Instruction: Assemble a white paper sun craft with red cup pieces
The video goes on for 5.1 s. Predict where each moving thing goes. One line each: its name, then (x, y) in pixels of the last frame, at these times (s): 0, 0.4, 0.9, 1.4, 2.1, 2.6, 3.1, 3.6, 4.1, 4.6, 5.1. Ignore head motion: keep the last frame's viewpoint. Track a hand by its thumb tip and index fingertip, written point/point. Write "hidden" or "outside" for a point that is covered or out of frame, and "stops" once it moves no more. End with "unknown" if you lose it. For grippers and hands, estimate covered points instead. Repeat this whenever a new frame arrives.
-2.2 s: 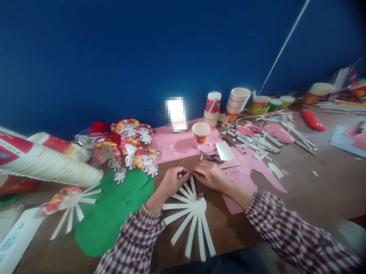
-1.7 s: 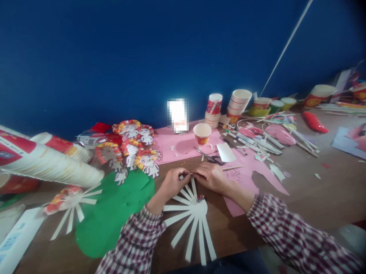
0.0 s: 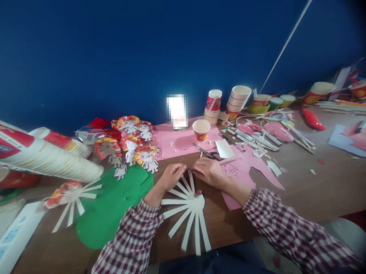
white paper sun with cut strips: (195, 204) (195, 204) (196, 202) (196, 201) (196, 200) (197, 197) (198, 196) (196, 193) (194, 191) (195, 193) (193, 196)
left hand: (186, 166)/(186, 176) (188, 169)/(188, 176) (188, 169)/(189, 173) (188, 169)/(190, 170) (188, 172)/(189, 170) (190, 173)/(192, 167) (190, 173)/(192, 167) (187, 166)/(187, 159) (177, 159)/(178, 153) (190, 170)/(192, 161) (190, 170)/(192, 164)
right hand: (193, 172)/(193, 173) (193, 171)/(194, 173) (193, 170)/(191, 170) (193, 170)/(191, 169) (192, 171)/(191, 171) (193, 170)/(193, 171) (193, 170)/(193, 172) (195, 167)/(196, 169) (197, 164)/(198, 166) (195, 167)/(195, 167) (194, 168)/(193, 168)

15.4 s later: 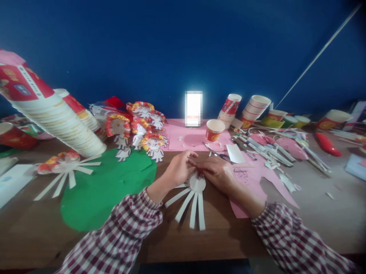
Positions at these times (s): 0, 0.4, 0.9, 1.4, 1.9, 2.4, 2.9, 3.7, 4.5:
left hand: (195, 169)/(197, 157) (198, 166)/(198, 158) (195, 166)/(200, 156) (194, 167)/(198, 158) (195, 168)/(199, 159) (195, 168)/(199, 159) (195, 170)/(200, 160) (197, 162)/(199, 164) (200, 168)/(201, 169)

